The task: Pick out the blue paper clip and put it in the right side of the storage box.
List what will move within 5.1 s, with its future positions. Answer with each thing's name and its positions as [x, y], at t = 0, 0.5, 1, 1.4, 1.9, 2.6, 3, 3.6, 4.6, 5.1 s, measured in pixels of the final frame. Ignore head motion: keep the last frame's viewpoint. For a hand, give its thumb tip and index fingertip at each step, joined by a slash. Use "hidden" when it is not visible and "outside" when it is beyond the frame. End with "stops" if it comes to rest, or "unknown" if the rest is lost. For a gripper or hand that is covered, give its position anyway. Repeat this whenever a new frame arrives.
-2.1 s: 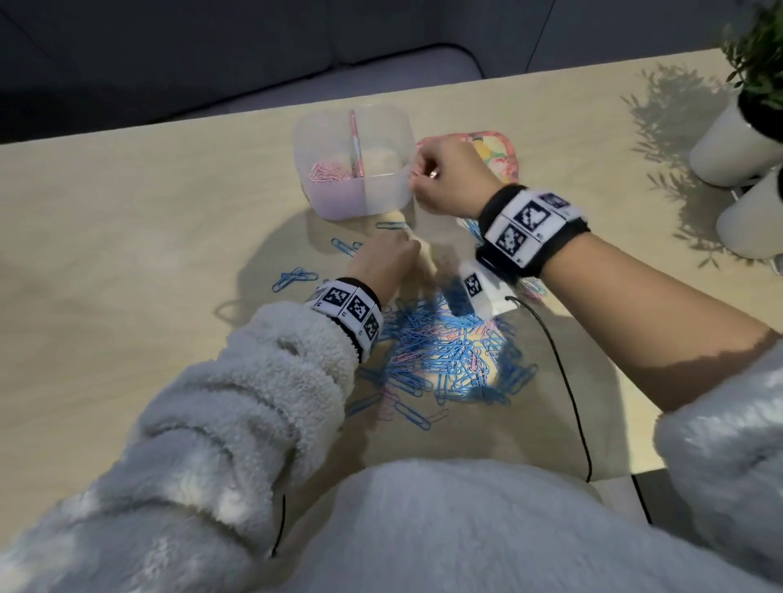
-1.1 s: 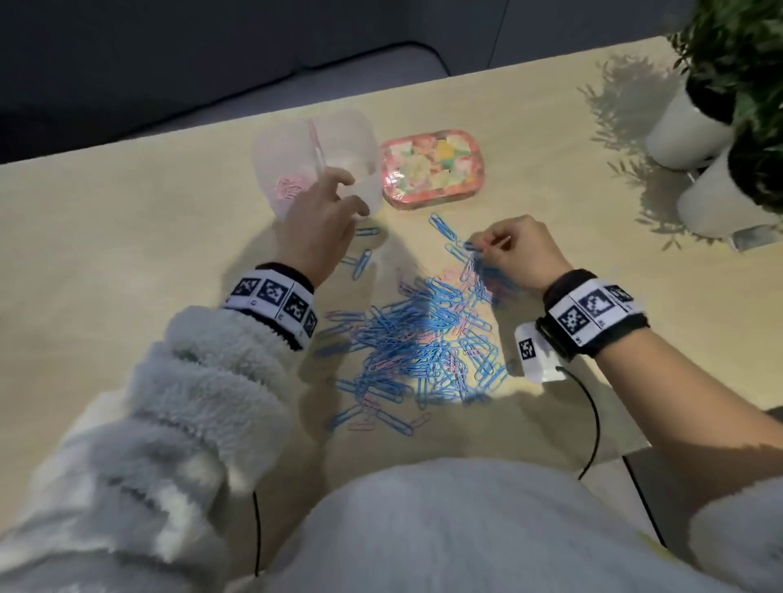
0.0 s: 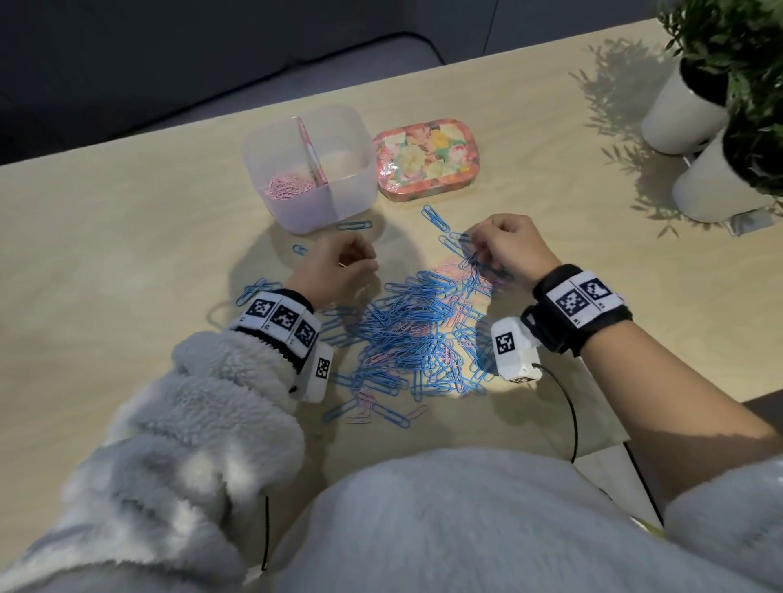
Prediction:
blue paper clip: hidden hidden hidden hidden hidden [501, 242] [534, 235] stops
left hand: [374, 262]/[375, 258] [428, 273]/[419, 273] [423, 285]/[417, 283] [462, 281]/[459, 277] [444, 285]/[444, 280] [449, 245]/[446, 258] [481, 262]/[466, 253] [443, 237]/[443, 230] [463, 275]/[457, 257] [462, 269]/[465, 256]
right hand: [479, 236]/[471, 243] [453, 274]/[453, 275] [528, 229]/[527, 234] [518, 243]/[523, 263] [499, 258]/[507, 273] [510, 247]/[508, 253] [547, 236]/[541, 242] [512, 257]/[495, 252] [527, 245]/[509, 243] [497, 285]/[498, 259]

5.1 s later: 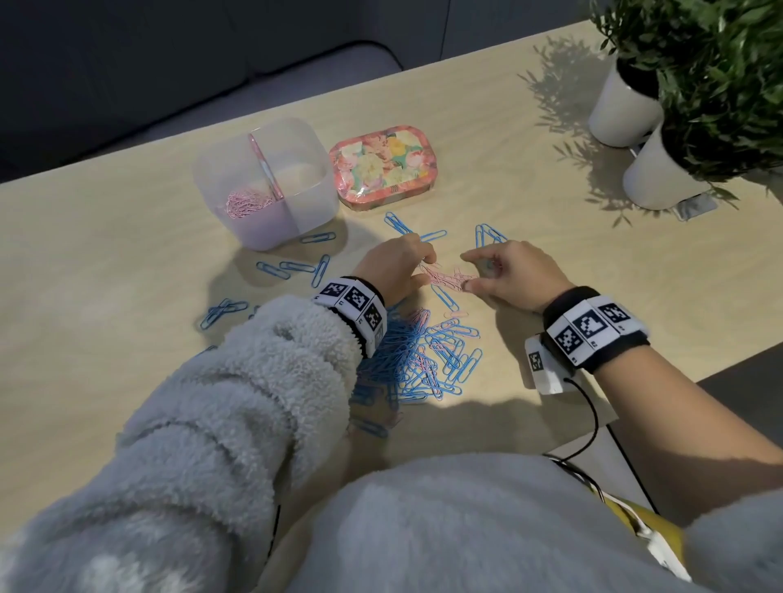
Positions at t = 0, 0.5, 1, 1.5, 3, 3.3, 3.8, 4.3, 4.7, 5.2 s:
bunch of pink paper clips: [445, 278] [441, 282] [395, 203] [199, 208] hidden hidden hidden hidden hidden hidden
left hand: [428, 273]/[430, 260] [429, 273]/[426, 266] [374, 280]/[376, 288] [218, 237]/[216, 242] [398, 294]/[387, 289] [373, 314]/[371, 309] [402, 347]/[410, 343] [413, 339]/[405, 336] [403, 345]/[407, 347] [440, 327]/[427, 314]
right hand: [464, 287]/[463, 261] [458, 277]/[455, 283] [412, 209]/[429, 213] [239, 190]/[242, 184] [429, 300]/[431, 301] [440, 334]/[443, 335] [536, 287]/[532, 288] [455, 321]/[465, 326] [489, 309]/[498, 316] [534, 292]/[536, 287]

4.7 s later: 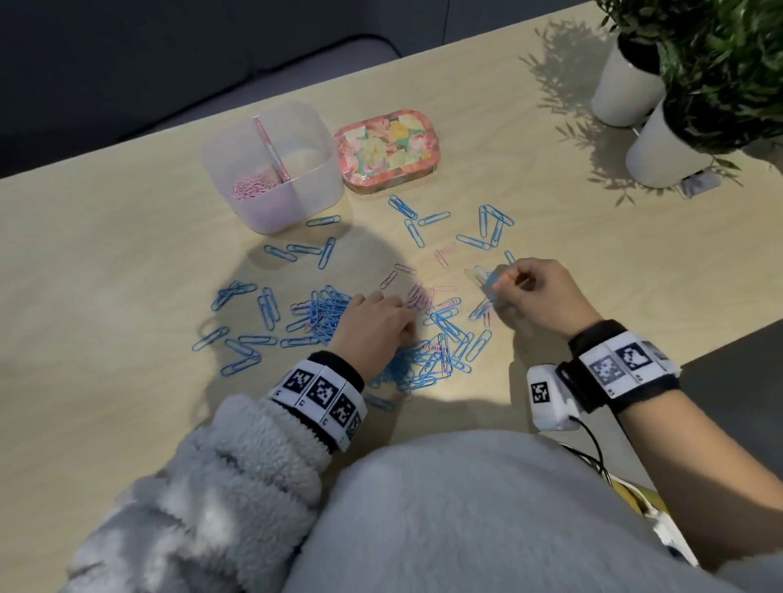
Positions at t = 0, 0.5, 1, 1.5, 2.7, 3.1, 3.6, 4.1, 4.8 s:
bunch of pink paper clips: [422, 297] [422, 297] [422, 297] [422, 297] [422, 297] [422, 297] [422, 297] [421, 280] [423, 282]
blue paper clip: hidden [536, 257] [556, 261] stops
left hand: [409, 323]/[413, 325] [444, 305]/[432, 294] [435, 331]/[452, 316] [411, 281]/[409, 271] [386, 296]/[384, 291] [406, 341]/[382, 316] [393, 303]/[380, 285] [413, 295]/[396, 266] [418, 311]/[410, 268]
right hand: [493, 287]/[502, 292] [538, 269]/[540, 263] [478, 308]/[475, 304] [449, 312]/[439, 313] [460, 291]/[451, 291] [406, 313]/[401, 312] [407, 342]/[416, 330] [454, 255]/[445, 247] [435, 310]/[450, 277]

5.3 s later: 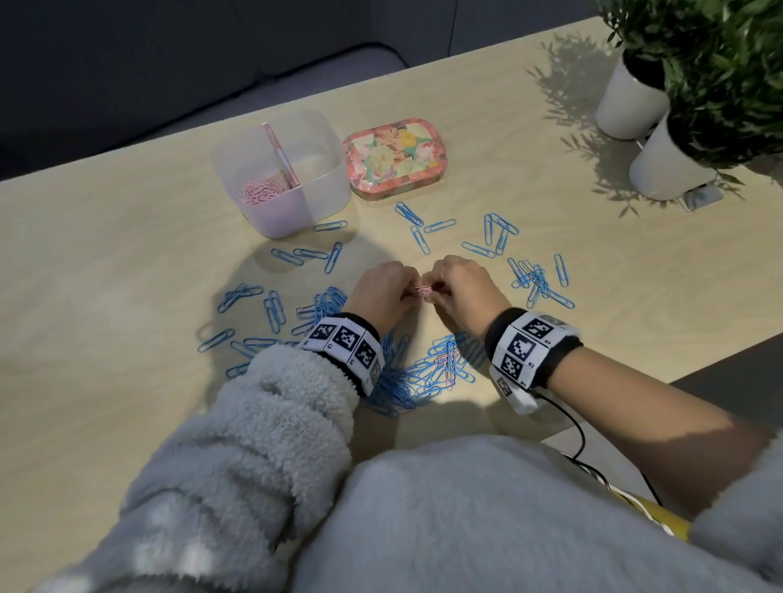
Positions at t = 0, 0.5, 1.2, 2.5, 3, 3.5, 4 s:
bunch of pink paper clips: [421, 291] [427, 288] [279, 135] hidden hidden hidden hidden
left hand: [414, 296]/[414, 289] [380, 263]/[386, 264] [250, 166]/[261, 166] [444, 308]/[440, 283] [408, 290]/[417, 287] [400, 273]/[398, 289] [407, 304]/[397, 301]
right hand: [428, 296]/[424, 288] [442, 291]/[435, 294] [317, 169]/[326, 158] [494, 318]/[487, 319] [480, 334]/[478, 334] [528, 289]/[518, 292] [472, 304]/[476, 307]

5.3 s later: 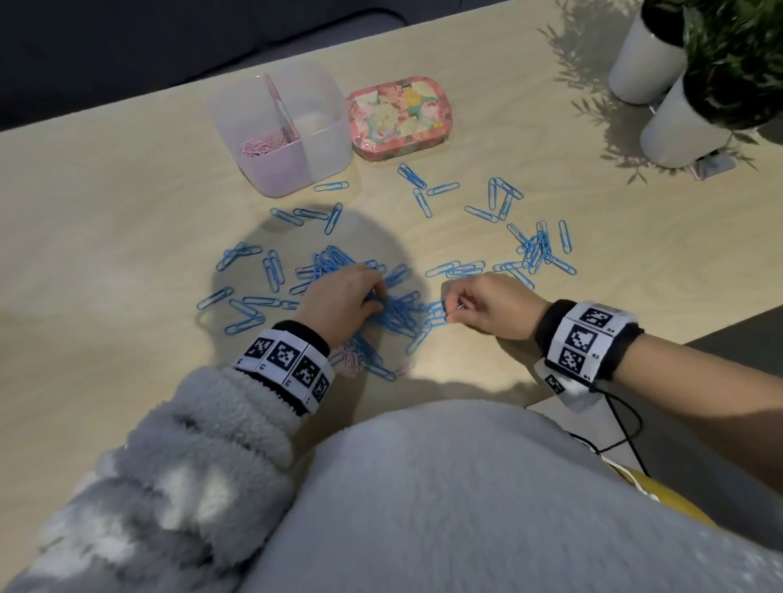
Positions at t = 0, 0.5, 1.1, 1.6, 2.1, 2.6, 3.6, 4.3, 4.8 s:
left hand: [384, 301]/[385, 293] [413, 365]/[406, 347] [368, 291]/[377, 294] [394, 273]/[384, 283] [384, 275]/[380, 275] [328, 290]/[342, 285] [313, 328]/[310, 340] [269, 216]/[294, 218] [240, 118]/[256, 117]
right hand: [446, 320]/[453, 319] [408, 308]/[407, 315] [441, 268]/[434, 267] [504, 249]/[504, 249] [440, 283]/[438, 287] [393, 314]/[397, 308] [381, 310]/[393, 327] [400, 307]/[420, 301] [326, 139]/[318, 139]

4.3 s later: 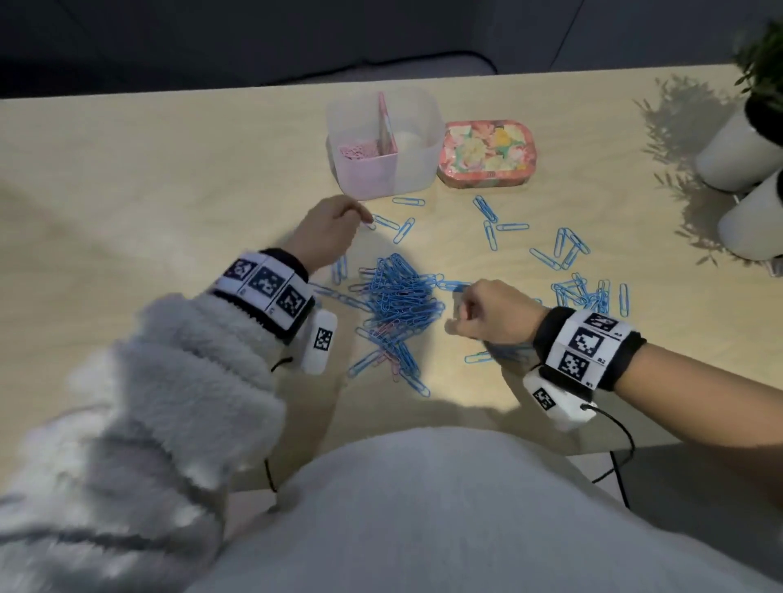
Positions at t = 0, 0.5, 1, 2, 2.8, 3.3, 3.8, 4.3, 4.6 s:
left hand: [354, 214]/[375, 221] [350, 124]/[361, 125] [341, 272]/[350, 272] [372, 365]/[381, 359] [342, 301]/[354, 312] [383, 310]/[381, 319] [360, 312]/[359, 313] [357, 286]/[362, 305] [391, 287]/[409, 296]
right hand: [450, 327]/[472, 325] [423, 158]/[417, 156] [381, 118]/[371, 128] [424, 360]/[426, 349] [431, 353]/[433, 349] [441, 342]/[435, 343] [429, 317]/[429, 318] [472, 273]/[475, 279] [443, 293]/[440, 291]

